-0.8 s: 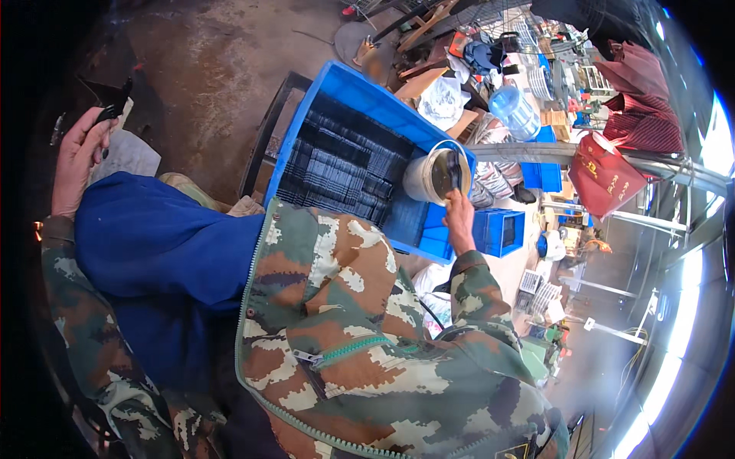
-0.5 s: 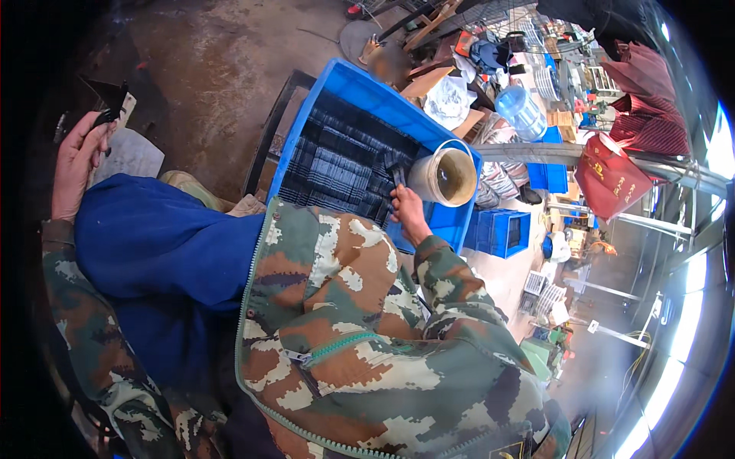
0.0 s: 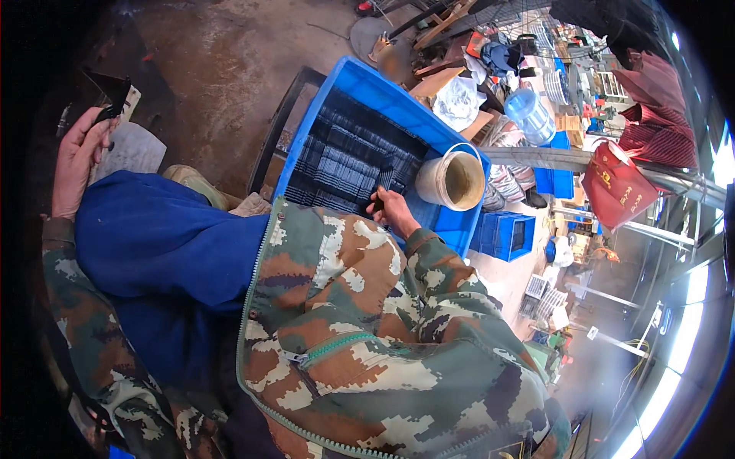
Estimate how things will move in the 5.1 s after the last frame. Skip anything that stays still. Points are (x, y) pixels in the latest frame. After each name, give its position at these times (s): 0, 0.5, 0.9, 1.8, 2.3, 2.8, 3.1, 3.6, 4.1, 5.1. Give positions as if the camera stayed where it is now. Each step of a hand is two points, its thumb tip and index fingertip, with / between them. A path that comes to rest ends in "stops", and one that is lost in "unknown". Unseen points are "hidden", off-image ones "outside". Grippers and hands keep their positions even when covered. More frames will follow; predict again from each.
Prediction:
left hand: (103, 126)/(113, 122) (101, 129)/(112, 124) (102, 129)/(112, 124) (101, 127)/(111, 122) (93, 122)/(103, 110) unknown
right hand: (381, 186)/(374, 198) (378, 180)/(384, 205) (389, 175)/(390, 176) (383, 180)/(388, 171) (385, 184)/(391, 173) (392, 127)/(392, 116) (148, 45)/(146, 32) unknown

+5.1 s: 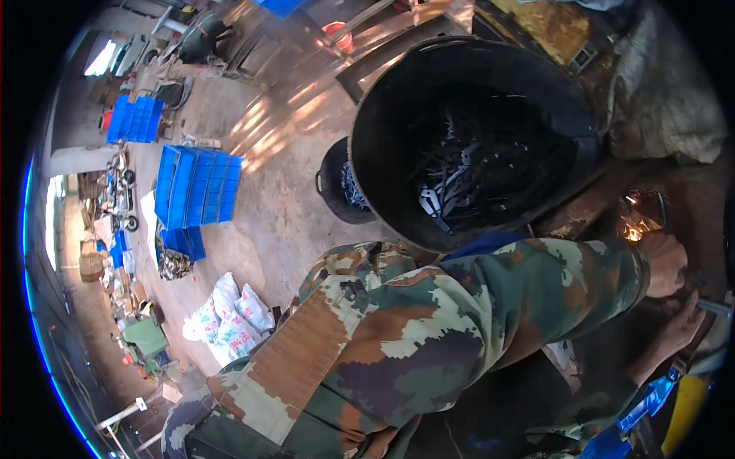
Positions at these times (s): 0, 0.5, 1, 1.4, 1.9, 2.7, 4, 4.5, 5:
black curved metal tool handle: hidden (686, 273) (686, 283) (687, 292) (673, 273) hidden (632, 265) (632, 274) (646, 238)
hammer with metal pipe handle: (710, 306) (705, 296) (707, 295) (708, 302) (574, 368) stops
curved metal tool handle with shiny tip: hidden hidden hidden hidden hidden hidden (637, 344) (629, 349) (610, 362)
left hand: (676, 284)/(672, 280) (671, 276)/(669, 266) (669, 281)/(667, 276) (673, 288)/(674, 282) (663, 271)/(661, 263) (637, 269)/(634, 258) (623, 261)/(626, 259) (628, 268)/(627, 264) (639, 240)/(633, 226)
right hand: (697, 296)/(700, 295) (690, 284)/(693, 280) (691, 284)/(696, 280) (692, 281)/(697, 276) (585, 355)/(592, 340) (636, 343)/(646, 322) (641, 357)/(647, 340) (635, 361)/(642, 346) (603, 359)/(607, 346)

